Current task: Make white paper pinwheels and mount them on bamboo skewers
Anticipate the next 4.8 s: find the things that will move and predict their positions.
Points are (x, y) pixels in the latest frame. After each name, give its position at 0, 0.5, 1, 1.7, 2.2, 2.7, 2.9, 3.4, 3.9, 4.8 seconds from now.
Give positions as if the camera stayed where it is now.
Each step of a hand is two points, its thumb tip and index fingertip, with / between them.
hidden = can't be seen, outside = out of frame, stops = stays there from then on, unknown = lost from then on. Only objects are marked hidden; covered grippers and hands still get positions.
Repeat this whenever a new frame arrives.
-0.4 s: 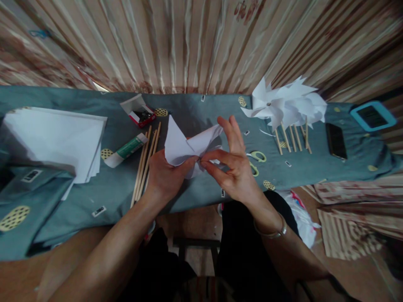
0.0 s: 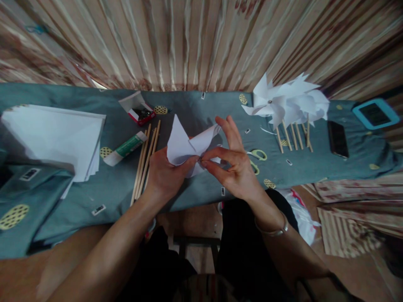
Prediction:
metal thumbtack: (200, 159) (200, 159) (201, 157) (198, 151) (204, 157) stops
left hand: (196, 156)/(193, 148) (199, 160)/(197, 156) (199, 158)/(199, 148) (197, 152)/(192, 144) (204, 159)/(199, 152) stops
right hand: (205, 161)/(201, 164) (205, 161)/(203, 163) (205, 160)/(204, 158) (209, 154)/(220, 131) (205, 160)/(208, 159) (205, 160)/(207, 157) (205, 160)/(206, 158) stops

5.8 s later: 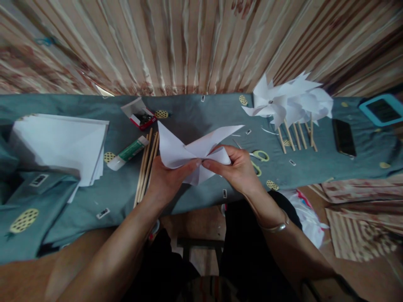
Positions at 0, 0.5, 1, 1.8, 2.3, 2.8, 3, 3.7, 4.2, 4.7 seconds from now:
white paper pinwheel: (198, 154) (198, 158) (205, 153) (208, 158) (205, 163) (203, 166) (204, 165) (220, 163) (227, 162) (225, 164)
metal thumbtack: (201, 161) (202, 164) (210, 157) hidden hidden hidden hidden hidden hidden hidden
bamboo skewer: (153, 159) (153, 159) (153, 159) (153, 159) (153, 159) (157, 160) (163, 153) (197, 156) (204, 157) (204, 156)
left hand: (201, 161)/(194, 151) (202, 166)/(196, 162) (202, 167)/(198, 153) (155, 153)/(156, 156) (157, 153)/(161, 157) (161, 149)/(163, 154) (165, 151)/(169, 155) (186, 165)/(198, 159) (190, 166)/(204, 162) (189, 167)/(205, 163)
right hand: (202, 163)/(205, 161) (204, 165)/(204, 162) (211, 159)/(212, 157) (215, 162)/(216, 161) (213, 167)/(212, 165) (212, 169)/(211, 170) (214, 167)/(213, 169) (237, 160)/(226, 155) (244, 158)/(233, 151) (241, 158)/(232, 153)

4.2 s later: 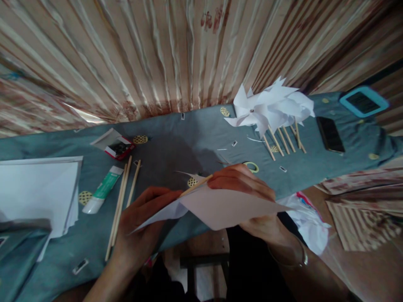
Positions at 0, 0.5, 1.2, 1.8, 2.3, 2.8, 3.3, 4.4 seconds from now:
white paper pinwheel: (205, 205) (204, 205) (196, 187) (197, 183) (195, 183) (192, 179) (192, 183) (185, 240)
bamboo skewer: (183, 195) (182, 195) hidden hidden hidden hidden hidden outside
left hand: (171, 204)/(184, 198) (169, 206)/(185, 201) (171, 202)/(184, 201) (173, 203)/(184, 201) (172, 203)/(184, 202) (175, 198)/(180, 198) (177, 200)/(182, 199) (191, 286)/(189, 279)
right hand: (223, 197)/(209, 191) (221, 194)/(210, 192) (206, 183)/(212, 180) (202, 184)/(205, 180) (199, 185)/(203, 181) (196, 184)/(200, 179) (198, 188)/(204, 181) (191, 241)/(199, 234)

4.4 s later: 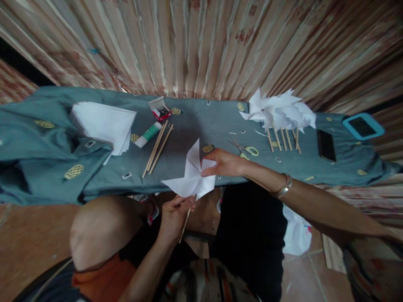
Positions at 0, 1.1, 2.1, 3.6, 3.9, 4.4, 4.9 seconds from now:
white paper pinwheel: (197, 174) (192, 174) (193, 174) (192, 174) (192, 174) (192, 172) (192, 166)
bamboo skewer: (191, 208) (192, 202) (195, 202) (195, 199) (196, 199) (195, 201) (192, 200)
left hand: (198, 197)/(195, 200) (196, 189)/(196, 191) (199, 187)/(203, 195) (198, 187)/(201, 200) (198, 187)/(202, 199) (198, 187)/(202, 196) (197, 186)/(201, 193)
right hand: (201, 176)/(206, 175) (197, 172)/(203, 169) (197, 172)/(200, 170) (196, 172)/(202, 171) (195, 172)/(201, 172) (194, 171)/(202, 171) (193, 156)/(197, 156)

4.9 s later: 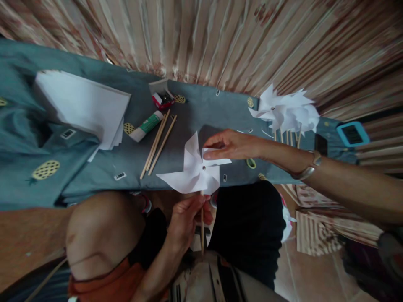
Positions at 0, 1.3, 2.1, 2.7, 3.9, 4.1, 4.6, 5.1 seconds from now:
white paper pinwheel: (201, 169) (201, 95) (215, 95) (218, 100) (220, 101) (217, 98) (233, 104) (221, 126)
metal thumbtack: (204, 168) (204, 92) (221, 91) (224, 96) (223, 97) (221, 94) hidden hidden
bamboo skewer: (202, 210) (202, 135) (214, 131) (216, 135) (216, 135) (215, 134) (219, 137) (220, 138)
left hand: (209, 196)/(210, 199) (206, 124)/(209, 125) (220, 136)/(212, 135) (223, 143)/(215, 140) (222, 144)/(215, 141) (221, 143)/(213, 140) (224, 148)/(216, 145) (224, 148)/(218, 146)
right hand: (203, 159)/(206, 157) (211, 153)/(204, 164) (209, 158)/(206, 164) (233, 126)/(229, 122) (233, 127)/(225, 128) (254, 115)/(244, 125) (288, 99)/(261, 106) (286, 98)/(257, 107)

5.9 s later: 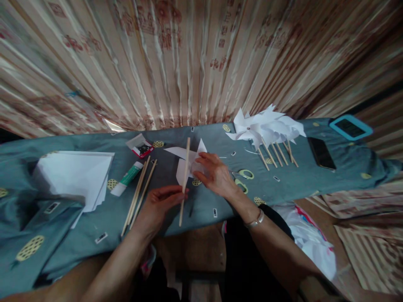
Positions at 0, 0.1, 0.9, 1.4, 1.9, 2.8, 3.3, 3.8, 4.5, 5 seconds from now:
white paper pinwheel: (191, 163) (191, 163) (194, 161) (207, 152) (202, 165) (193, 184) (221, 189) (234, 188) stops
metal thumbtack: hidden hidden hidden (208, 153) (203, 165) hidden hidden hidden hidden hidden
bamboo skewer: (184, 181) (173, 174) (169, 171) (157, 163) (163, 160) (164, 162) (189, 178) (192, 183) stops
left hand: (189, 196)/(185, 191) (179, 188)/(173, 183) (175, 182)/(170, 179) (165, 171)/(162, 169) (173, 175)/(171, 169) (168, 177)/(168, 173) (184, 191)/(183, 193) (183, 195)/(180, 195) stops
right hand: (196, 172)/(193, 161) (191, 178)/(192, 160) (201, 169)/(194, 161) (214, 156)/(216, 157) (207, 165)/(209, 164) (204, 188)/(203, 187) (225, 194)/(214, 180) (233, 188)/(226, 172) (234, 190)/(226, 174) (231, 191)/(223, 175)

